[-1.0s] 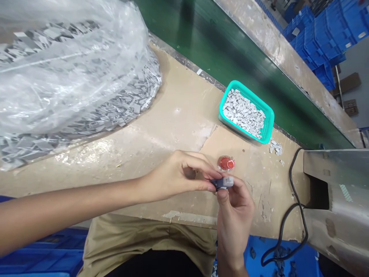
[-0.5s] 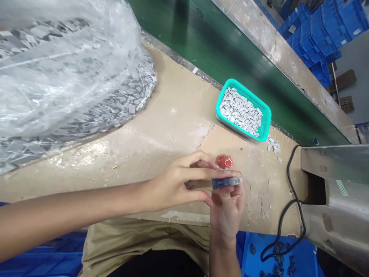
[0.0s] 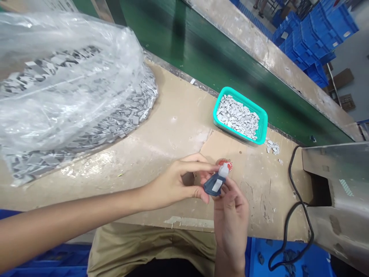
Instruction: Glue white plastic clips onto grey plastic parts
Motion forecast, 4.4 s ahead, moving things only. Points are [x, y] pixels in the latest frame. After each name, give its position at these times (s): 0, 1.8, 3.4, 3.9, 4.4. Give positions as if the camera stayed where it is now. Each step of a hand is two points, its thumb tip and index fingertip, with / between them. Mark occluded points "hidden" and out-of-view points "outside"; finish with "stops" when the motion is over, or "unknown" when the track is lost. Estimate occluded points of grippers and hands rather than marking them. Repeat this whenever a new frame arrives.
dark grey plastic part with white clip: [216, 181] [212, 79] [189, 44] stops
dark grey plastic part: [313, 138] [313, 138] hidden hidden [204, 130]
left hand: [214, 202]/[225, 171] [230, 85]/[230, 85] unknown
right hand: [231, 193]/[218, 176] [245, 127]/[240, 121] unknown

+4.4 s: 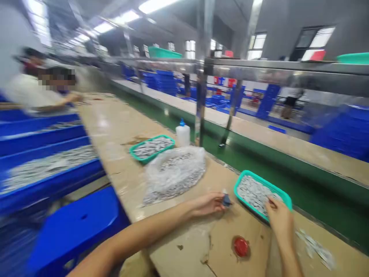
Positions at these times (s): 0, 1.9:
dark grey plastic part: [227, 199] [231, 209]
left hand: [226, 196]/[228, 198] [231, 213]/[236, 210]
right hand: [268, 204]/[265, 202] [284, 246]/[285, 236]

